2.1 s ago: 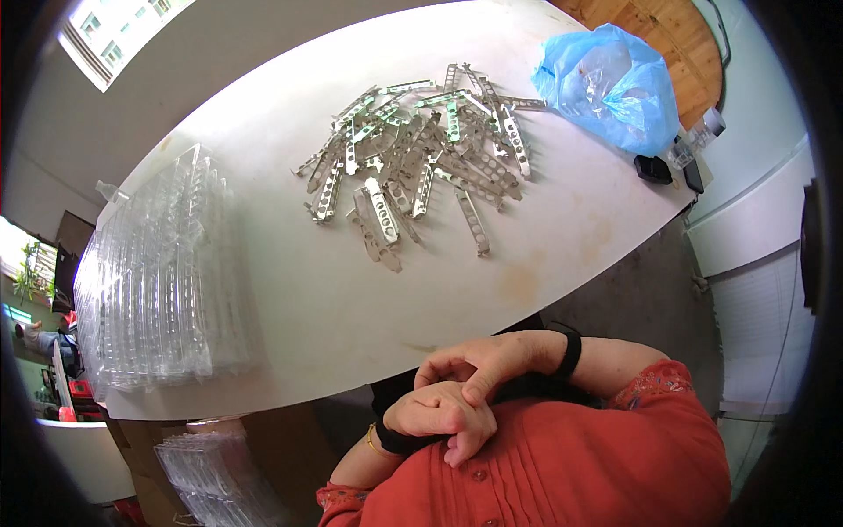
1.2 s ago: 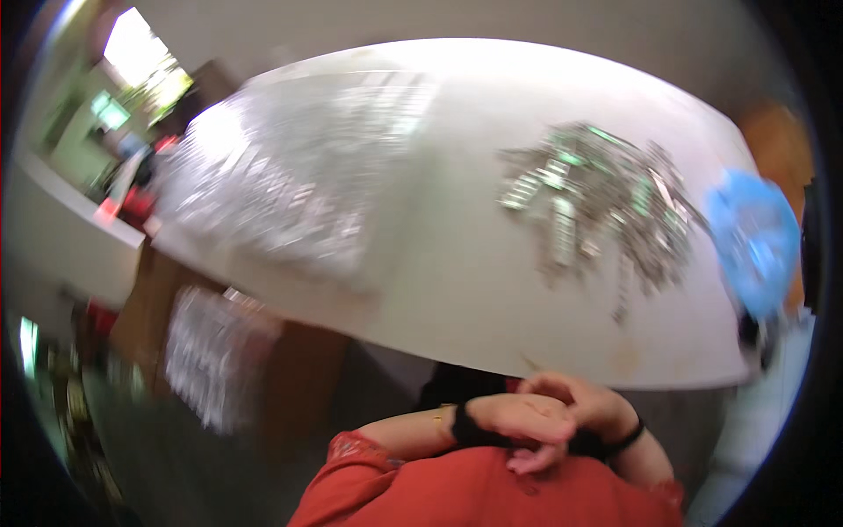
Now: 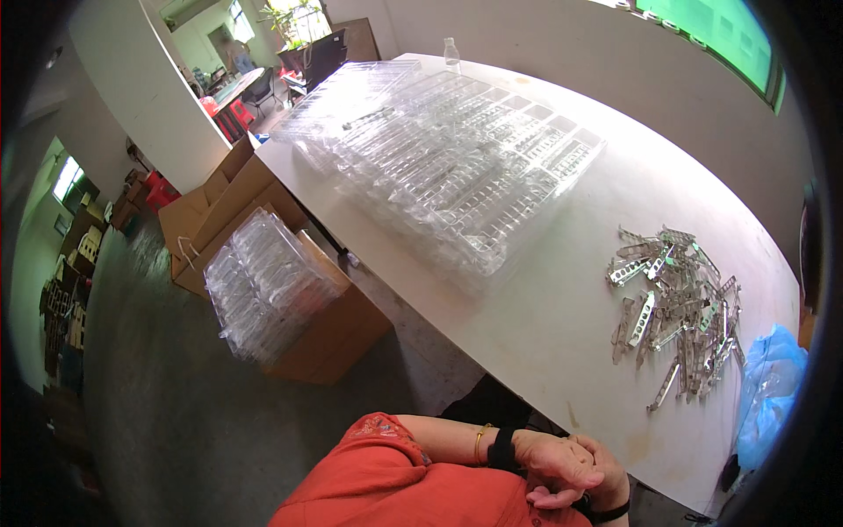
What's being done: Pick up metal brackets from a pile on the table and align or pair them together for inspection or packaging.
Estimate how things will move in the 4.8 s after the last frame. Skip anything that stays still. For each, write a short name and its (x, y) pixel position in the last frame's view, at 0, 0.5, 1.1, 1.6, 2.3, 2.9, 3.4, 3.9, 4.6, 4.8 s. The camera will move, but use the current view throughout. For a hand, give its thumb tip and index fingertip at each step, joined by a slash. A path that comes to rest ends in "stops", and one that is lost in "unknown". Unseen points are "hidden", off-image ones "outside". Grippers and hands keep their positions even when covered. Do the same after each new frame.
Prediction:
left hand: (601, 474)/(538, 506) (601, 466)/(540, 503) (597, 477)/(535, 505) (594, 481)/(530, 505) (571, 496)/(509, 506) (561, 490)/(505, 499) stops
right hand: (584, 478)/(553, 447) (578, 473)/(553, 450) (565, 482)/(555, 444) (575, 485)/(546, 444) (556, 491)/(532, 442) (560, 490)/(521, 441) (563, 488)/(521, 440) stops

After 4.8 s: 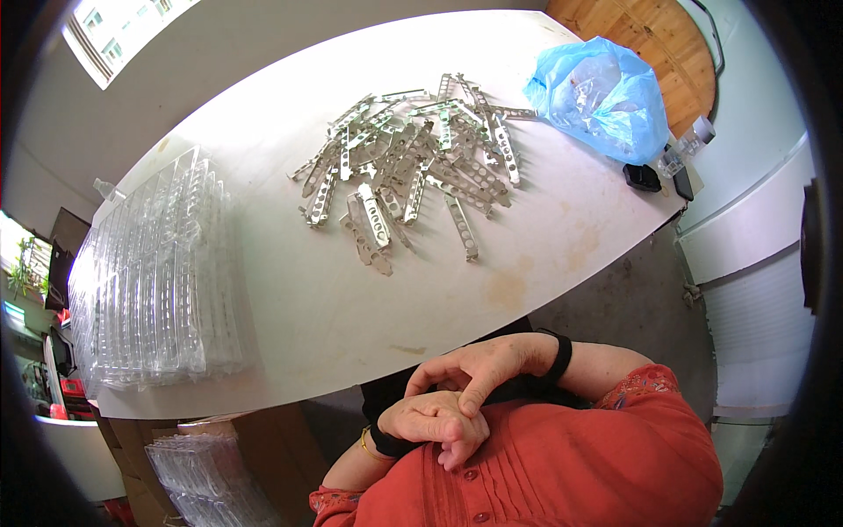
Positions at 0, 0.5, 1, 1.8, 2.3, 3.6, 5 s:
left hand: (453, 429)/(444, 466) (454, 428)/(444, 466) (452, 428)/(442, 464) (465, 431)/(452, 469) (452, 351)/(465, 401) (397, 343)/(398, 345) (283, 368)/(276, 363)

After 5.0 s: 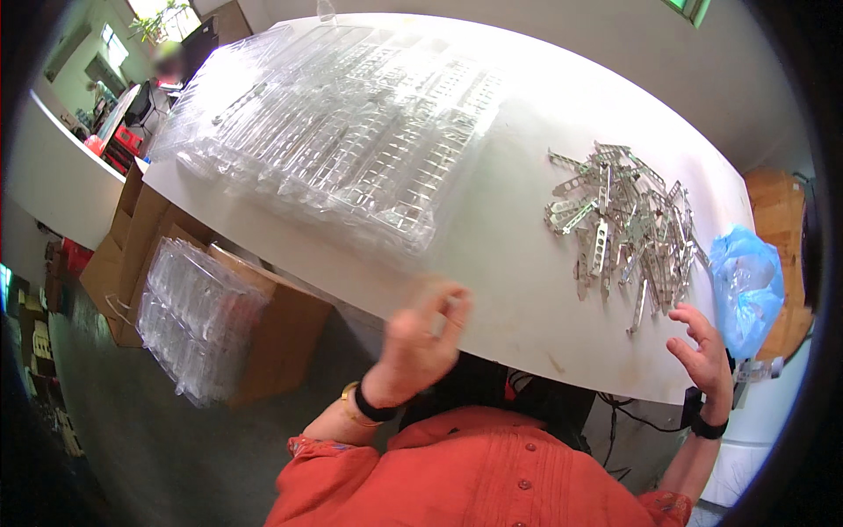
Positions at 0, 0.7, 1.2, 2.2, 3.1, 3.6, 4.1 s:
left hand: (462, 302)/(462, 293) (394, 246)/(384, 210) (401, 251)/(376, 229) (394, 251)/(377, 224) (390, 258)/(379, 217) (408, 264)/(377, 206) (452, 313)/(454, 310)
right hand: (671, 348)/(674, 314) (678, 354)/(672, 358) (677, 356)/(670, 360) (678, 353)/(671, 358) (679, 350)/(671, 355) (680, 348)/(674, 351) (681, 344)/(677, 347)

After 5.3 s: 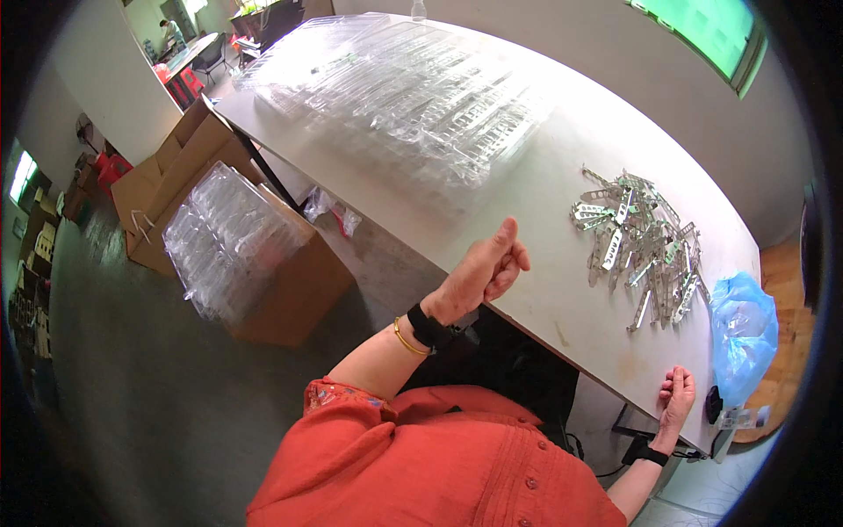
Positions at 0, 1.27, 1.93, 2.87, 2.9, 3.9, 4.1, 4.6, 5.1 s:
left hand: (501, 217)/(520, 269) (477, 174)/(512, 225) (541, 257)/(531, 260) (550, 251)/(543, 253) (550, 251)/(544, 252) (537, 253)/(528, 258) (531, 259)/(521, 263) (512, 279)/(502, 284) (520, 285)/(511, 292)
right hand: (681, 367)/(677, 370) (684, 368)/(680, 370) (694, 362)/(692, 364) (693, 367)/(697, 363) (693, 367)/(697, 363) (682, 373)/(686, 367) (677, 383)/(679, 376) (666, 390)/(664, 385) (665, 389)/(662, 386)

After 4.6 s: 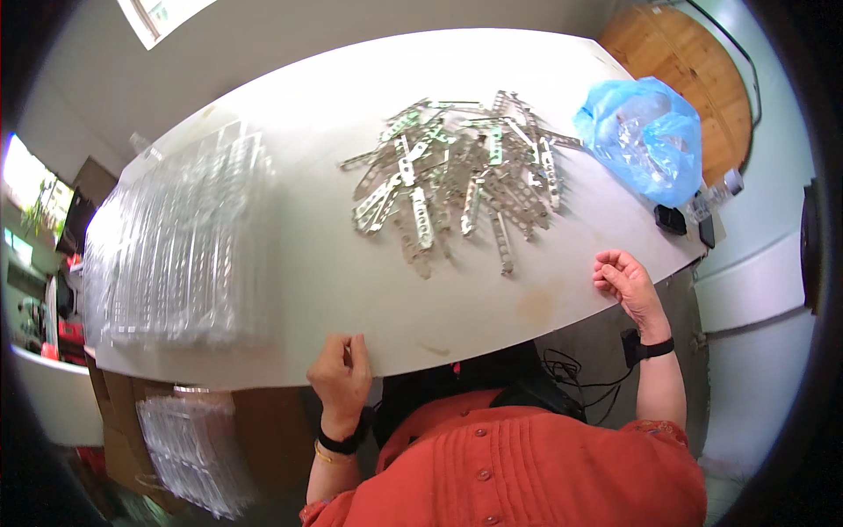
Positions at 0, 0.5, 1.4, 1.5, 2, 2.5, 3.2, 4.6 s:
right hand: (605, 265)/(600, 259) (603, 265)/(598, 264) (589, 210)/(585, 177) (596, 176)/(600, 146) (645, 174)/(667, 160) (628, 159)/(625, 143) (677, 170)/(678, 164) (589, 163)/(581, 143)

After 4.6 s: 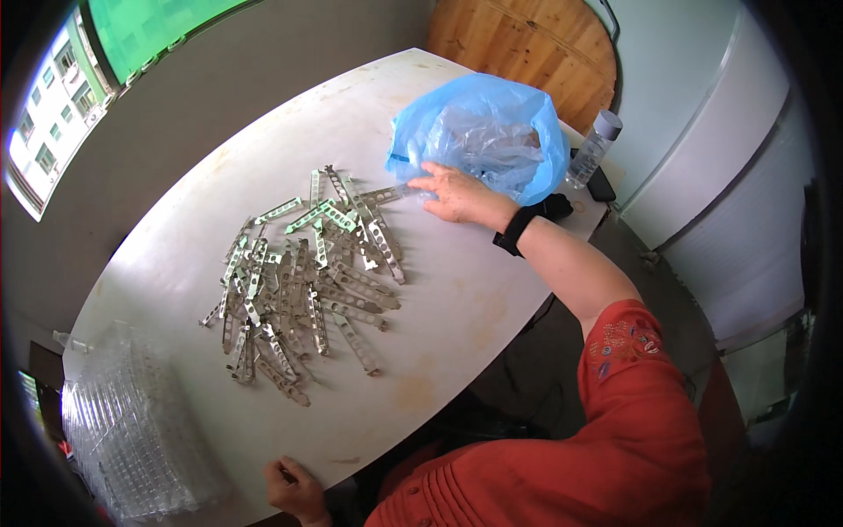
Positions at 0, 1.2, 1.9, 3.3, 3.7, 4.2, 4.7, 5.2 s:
left hand: (284, 460)/(288, 468) (285, 457)/(288, 463) (285, 456)/(290, 463) (294, 445)/(295, 453) (293, 443)/(296, 454) (290, 443)/(292, 451) (276, 449)/(282, 454) (283, 462)/(290, 463)
right hand: (430, 197)/(415, 180) (473, 218)/(477, 220) (477, 207)/(472, 205) (487, 262)/(485, 245) (484, 291)/(484, 275) (478, 283)/(474, 265) (482, 283)/(474, 265) (490, 287)/(486, 270)

